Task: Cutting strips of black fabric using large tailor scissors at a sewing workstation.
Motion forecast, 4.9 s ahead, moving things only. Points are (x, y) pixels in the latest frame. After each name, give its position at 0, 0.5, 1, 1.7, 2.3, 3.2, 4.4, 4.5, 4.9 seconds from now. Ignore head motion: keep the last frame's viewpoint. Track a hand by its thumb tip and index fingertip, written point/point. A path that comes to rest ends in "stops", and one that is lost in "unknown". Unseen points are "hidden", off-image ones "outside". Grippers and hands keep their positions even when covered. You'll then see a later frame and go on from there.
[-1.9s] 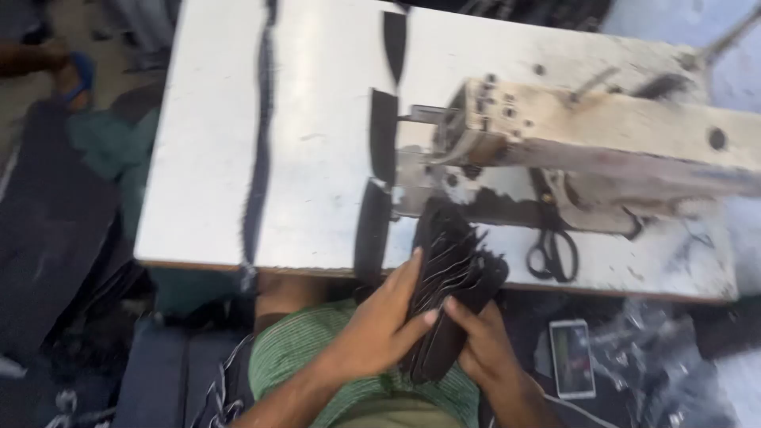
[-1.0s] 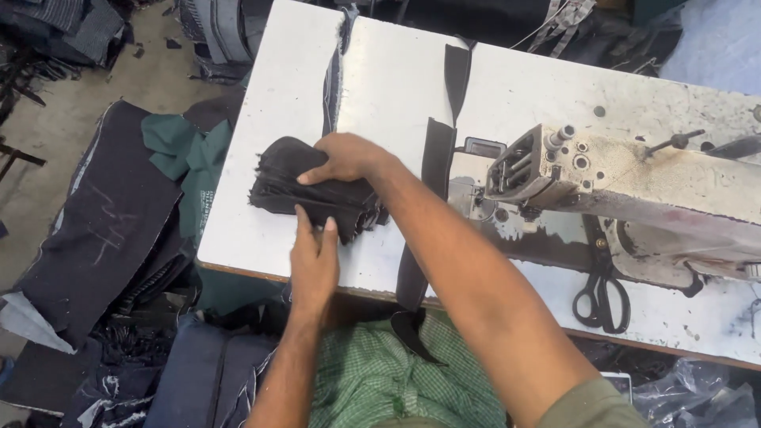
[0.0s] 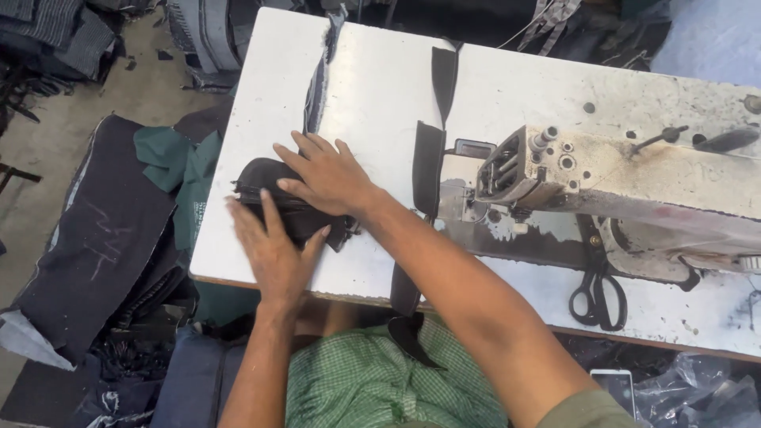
large black tailor scissors: (596, 271) (596, 271) (596, 271) (596, 271) (592, 271) (514, 356) (478, 373) (478, 374) (488, 367)
chain of stitched black fabric strips: (428, 172) (428, 172) (425, 185) (424, 195) (418, 187) (418, 177) (411, 185) (410, 186) (416, 185)
left hand: (326, 233)/(261, 192) (307, 260)/(258, 225) (444, 365)/(446, 315) (434, 348)/(433, 330) (437, 282)/(431, 282) (433, 291)/(426, 280) (432, 280)/(427, 241) (432, 282)/(428, 242) (424, 310)/(440, 281)
right hand: (281, 183)/(279, 145) (345, 231)/(343, 211) (400, 351)/(398, 321) (494, 371)/(490, 367) (576, 313)/(605, 290) (509, 380)/(484, 373) outside/(465, 401) outside/(466, 404) (465, 425)/(474, 392)

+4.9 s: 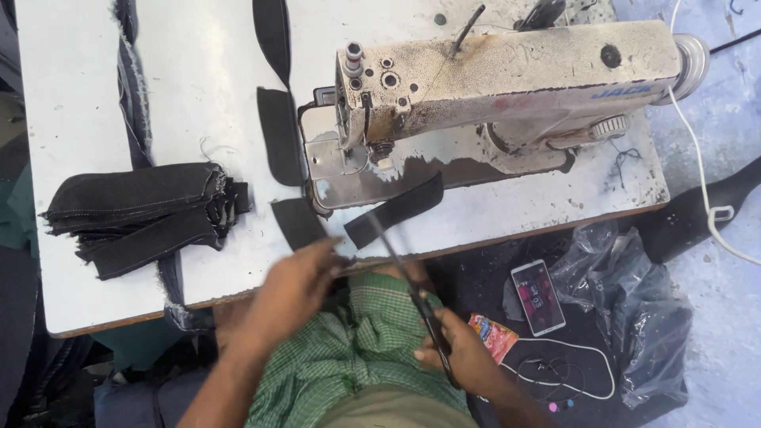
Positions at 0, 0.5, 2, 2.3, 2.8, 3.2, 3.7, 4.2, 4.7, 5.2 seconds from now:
large black tailor scissors: (419, 300) (404, 262) (401, 306) (409, 302) (445, 253) (542, 189) (429, 283) (398, 297) (405, 268) (475, 235)
chain of stitched black fabric strips: (281, 149) (323, 163) (255, 172) (252, 176) (252, 188) (286, 171) (290, 156) (291, 156) (285, 179) (292, 173)
left hand: (334, 271)/(342, 238) (320, 292)/(358, 234) (328, 238)/(328, 230) (325, 266)/(326, 265) (309, 300)/(295, 281) (306, 280)/(301, 278) (308, 240)/(309, 238) (304, 244)/(303, 241) (330, 316)/(351, 297) (293, 299)/(296, 286)
right hand: (414, 358)/(418, 326) (376, 311)/(394, 283) (429, 356)/(402, 340) (398, 363)/(402, 329) (398, 316)/(416, 280) (467, 224)/(499, 206) (435, 330)/(423, 306) (419, 345)/(399, 329) (377, 331)/(387, 285) (420, 283)/(442, 249)

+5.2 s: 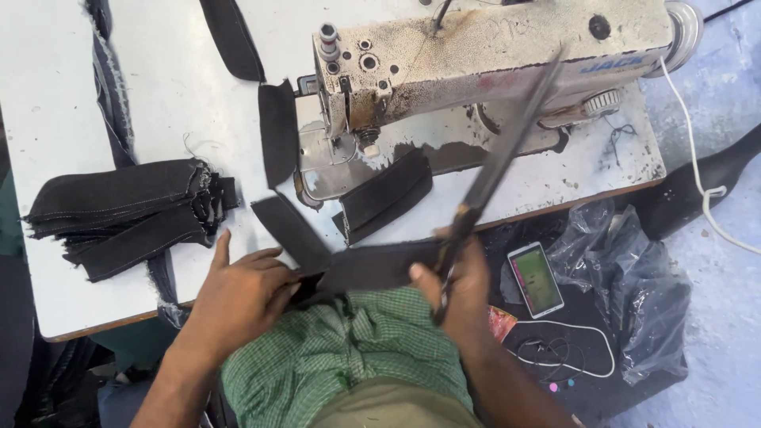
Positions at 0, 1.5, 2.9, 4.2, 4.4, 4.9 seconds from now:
large black tailor scissors: (466, 220) (397, 204) (396, 301) (389, 299) (384, 290) (354, 236)
chain of stitched black fabric strips: (279, 166) (271, 160) (269, 159) (266, 158) (259, 166) (273, 169)
left hand: (289, 293)/(291, 280) (332, 229)/(334, 215) (310, 237)/(305, 234) (299, 245)/(292, 242) (299, 277)/(305, 267) (308, 306)/(322, 248)
right hand: (416, 271)/(437, 236) (388, 227)/(412, 208) (417, 365)/(396, 323) (402, 342)/(392, 327) (393, 354)/(393, 320) (342, 304)/(356, 266)

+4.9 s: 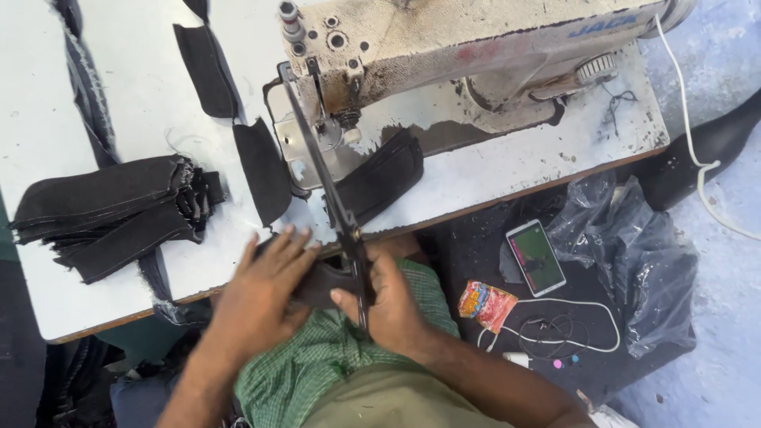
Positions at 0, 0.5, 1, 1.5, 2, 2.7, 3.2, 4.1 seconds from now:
large black tailor scissors: (346, 226) (461, 194) (470, 145) (391, 290) (402, 252) (510, 149) (431, 255) (455, 215)
chain of stitched black fabric strips: (259, 160) (236, 169) (221, 150) (222, 148) (247, 166) (234, 180) (235, 160) (250, 149)
left hand: (302, 297)/(313, 239) (280, 312)/(273, 310) (297, 226)/(293, 220) (295, 230)/(294, 225) (339, 290)/(339, 292) (291, 286)/(285, 280) (289, 237)/(293, 234) (310, 291)/(308, 279)
right hand: (336, 295)/(350, 256) (417, 261)/(437, 222) (431, 194)/(459, 173) (425, 344)/(399, 322) (379, 313)/(391, 271) (450, 206)/(476, 182) (432, 313)/(427, 280) (413, 284)/(430, 245)

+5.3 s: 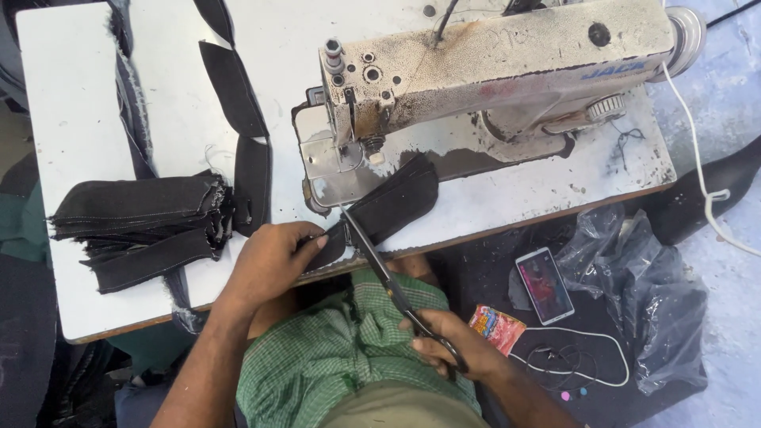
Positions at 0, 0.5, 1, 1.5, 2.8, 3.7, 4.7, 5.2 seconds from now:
large black tailor scissors: (394, 291) (484, 229) (503, 164) (403, 313) (530, 179) (399, 307) (515, 201) (482, 205)
chain of stitched black fabric strips: (252, 155) (274, 154) (251, 152) (250, 150) (255, 158) (239, 152) (244, 154) (253, 148)
left hand: (324, 241)/(322, 233) (349, 308)/(340, 290) (331, 235)/(327, 230) (325, 233)/(324, 223) (320, 288)/(308, 280) (327, 227)/(327, 219) (308, 299)/(289, 290) (317, 230)/(314, 222)
right hand: (415, 343)/(402, 328) (437, 307)/(453, 268) (457, 196)/(487, 182) (437, 372)/(411, 343) (461, 248)/(485, 213) (431, 363)/(407, 339) (452, 267)/(470, 231) (438, 248)/(464, 228)

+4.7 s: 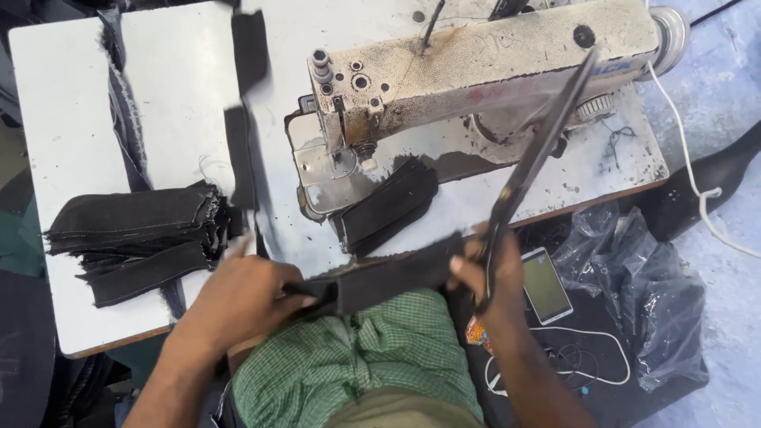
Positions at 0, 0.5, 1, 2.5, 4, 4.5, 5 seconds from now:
large black tailor scissors: (511, 200) (480, 206) (396, 307) (492, 196) (474, 234) (500, 155) (392, 313)
left hand: (309, 303)/(290, 294) (317, 234)/(313, 226) (319, 236)/(317, 226) (312, 232)/(310, 224) (312, 304)/(287, 290) (303, 238)/(299, 233) (299, 236)/(297, 229)
right hand: (451, 267)/(468, 231) (437, 249)/(463, 228) (420, 358)/(398, 337) (446, 237)/(471, 225) (424, 298)/(443, 260) (449, 194)/(477, 178) (422, 369)/(398, 342)

